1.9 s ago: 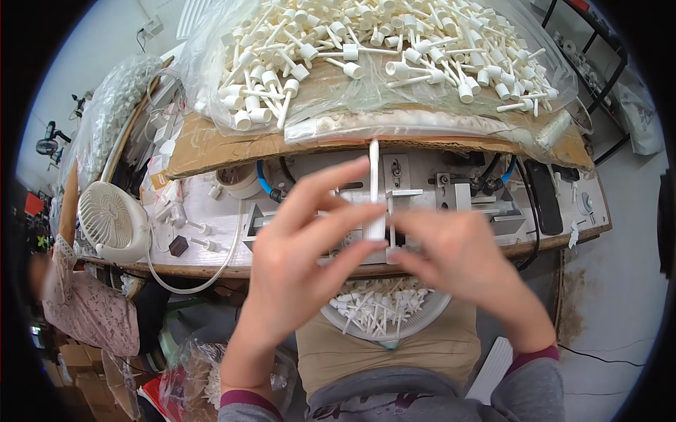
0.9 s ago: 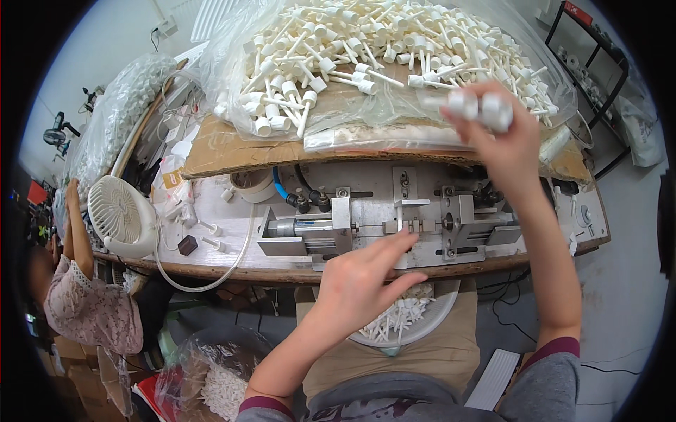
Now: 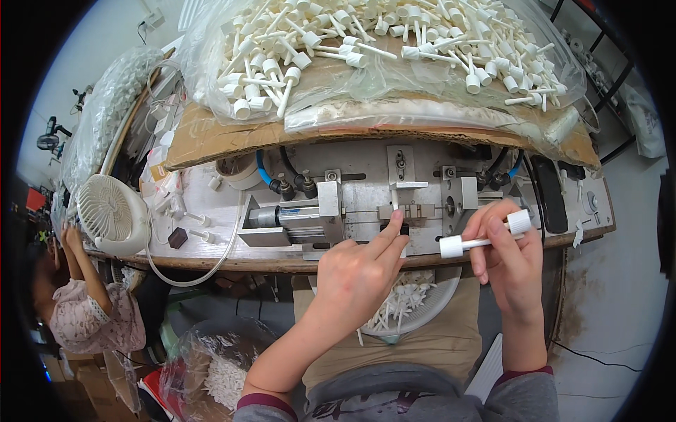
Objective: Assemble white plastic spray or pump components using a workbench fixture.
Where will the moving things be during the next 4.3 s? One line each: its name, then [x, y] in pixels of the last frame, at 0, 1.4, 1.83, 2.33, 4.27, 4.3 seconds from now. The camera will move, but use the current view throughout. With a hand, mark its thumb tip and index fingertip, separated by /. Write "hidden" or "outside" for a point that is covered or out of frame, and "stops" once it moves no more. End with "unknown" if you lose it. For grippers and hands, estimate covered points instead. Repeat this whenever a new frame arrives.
pair of white plastic pump stems: [484, 236] [405, 210] [393, 203] [400, 257] hidden hidden
white plastic pump stem: hidden hidden hidden [391, 110] [379, 283] [379, 286]
white plastic pump stem: hidden hidden hidden [397, 196] [389, 287] [385, 289]
left hand: [395, 262]/[400, 241] [368, 78]/[363, 54] [370, 66]/[365, 50] [427, 138]/[404, 132] [366, 295]/[358, 267] [360, 296]/[350, 267]
right hand: [495, 220]/[482, 229] [417, 273]/[413, 256] [409, 262]/[409, 250] [430, 244]/[456, 206] [430, 247]/[432, 221] [428, 248]/[432, 219]

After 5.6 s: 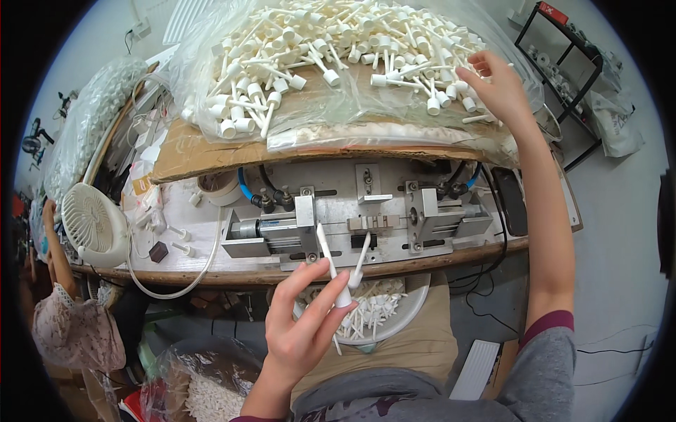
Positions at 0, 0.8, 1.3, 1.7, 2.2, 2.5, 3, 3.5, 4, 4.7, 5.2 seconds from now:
white plastic pump stem: [332, 268] [358, 245] [359, 215] [357, 214] [363, 244] [359, 216] [362, 236] hidden hidden hidden hidden
white plastic pump stem: hidden hidden [415, 110] [441, 157] [422, 224] [420, 234] [387, 243] [357, 216] hidden hidden hidden
white plastic pump stem: hidden [359, 110] [359, 110] [359, 110] [359, 110] [359, 110] [359, 110] [360, 111] [362, 242] [363, 238] hidden
white plastic pump stem: hidden hidden hidden [386, 106] [386, 106] [386, 106] [386, 106] [386, 106] [389, 105] [408, 154] [371, 248]
white plastic pump stem: hidden hidden hidden hidden hidden hidden hidden hidden [358, 93] [358, 93] [361, 123]
left hand: [348, 307]/[344, 277] [367, 276]/[367, 250] [364, 267]/[367, 249] [371, 266]/[370, 238] [375, 279]/[365, 256] [369, 268]/[363, 250] [370, 165]/[363, 158] [373, 125]/[357, 115] [361, 272]/[365, 251] [375, 245]/[373, 221] [383, 137]/[366, 119]
right hand: [454, 69]/[470, 60] [347, 86]/[381, 65] [399, 120]/[405, 105] [431, 190]/[431, 155] [406, 259]/[420, 227] [403, 269]/[416, 242] [392, 275]/[393, 258] [365, 271]/[365, 253] [365, 114]/[385, 89] [411, 171]/[414, 164] [380, 279]/[382, 261]

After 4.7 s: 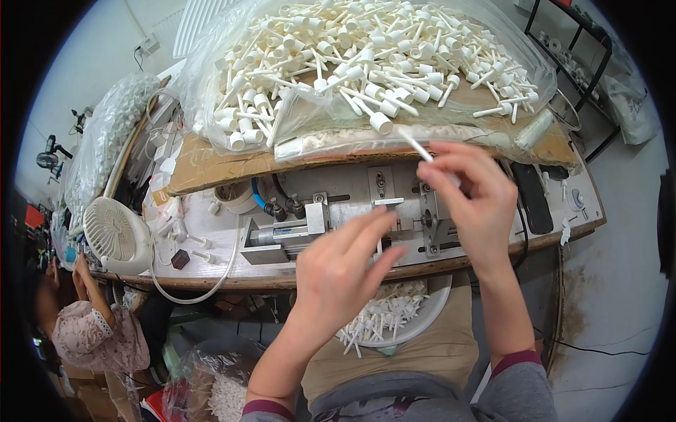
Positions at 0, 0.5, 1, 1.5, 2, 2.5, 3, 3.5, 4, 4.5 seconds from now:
white plastic pump stem: [425, 154] [390, 252] hidden hidden hidden hidden hidden hidden hidden hidden
white plastic pump stem: [371, 113] [374, 125] [363, 205] [365, 245] [376, 215] [414, 274] hidden hidden hidden hidden
white plastic pump stem: hidden hidden hidden [385, 104] [398, 99] hidden hidden hidden hidden [456, 283]
left hand: [393, 250]/[390, 225] [397, 138]/[379, 120] [365, 246]/[367, 214] [379, 279]/[382, 259] [380, 270]/[383, 252] [427, 302]/[418, 299] [417, 285]/[410, 277] [429, 297]/[399, 290] [414, 292]/[395, 268] [378, 291]/[366, 274]
right hand: [428, 172]/[431, 165] [399, 284]/[400, 266] [389, 275]/[390, 259] [375, 108]/[390, 84] [399, 109]/[402, 94] [432, 76]/[443, 65] [430, 51]/[450, 39] [377, 237]/[377, 193] [409, 248]/[400, 245] [457, 257]/[441, 271]

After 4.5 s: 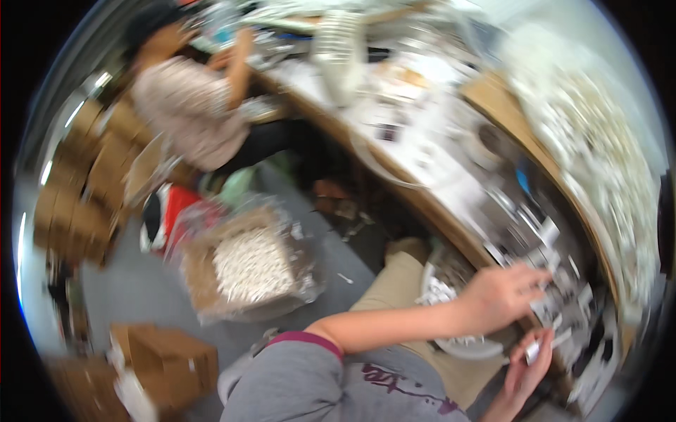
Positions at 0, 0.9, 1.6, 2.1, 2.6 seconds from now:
white plastic pump stem: hidden [557, 266] [555, 267] [570, 284] hidden
white plastic pump stem: [539, 348] [533, 335] [551, 341] [562, 338] [547, 292]
white plastic pump stem: hidden [551, 339] [562, 354] stops
left hand: [526, 309]/[538, 293] [524, 300]/[536, 288] [521, 301]/[537, 290] [546, 345]/[552, 330] [528, 311]/[544, 296]
right hand: [555, 333]/[539, 333] [544, 321]/[535, 326] [565, 336]/[570, 321] [550, 334]/[588, 310] [567, 340]/[576, 310]

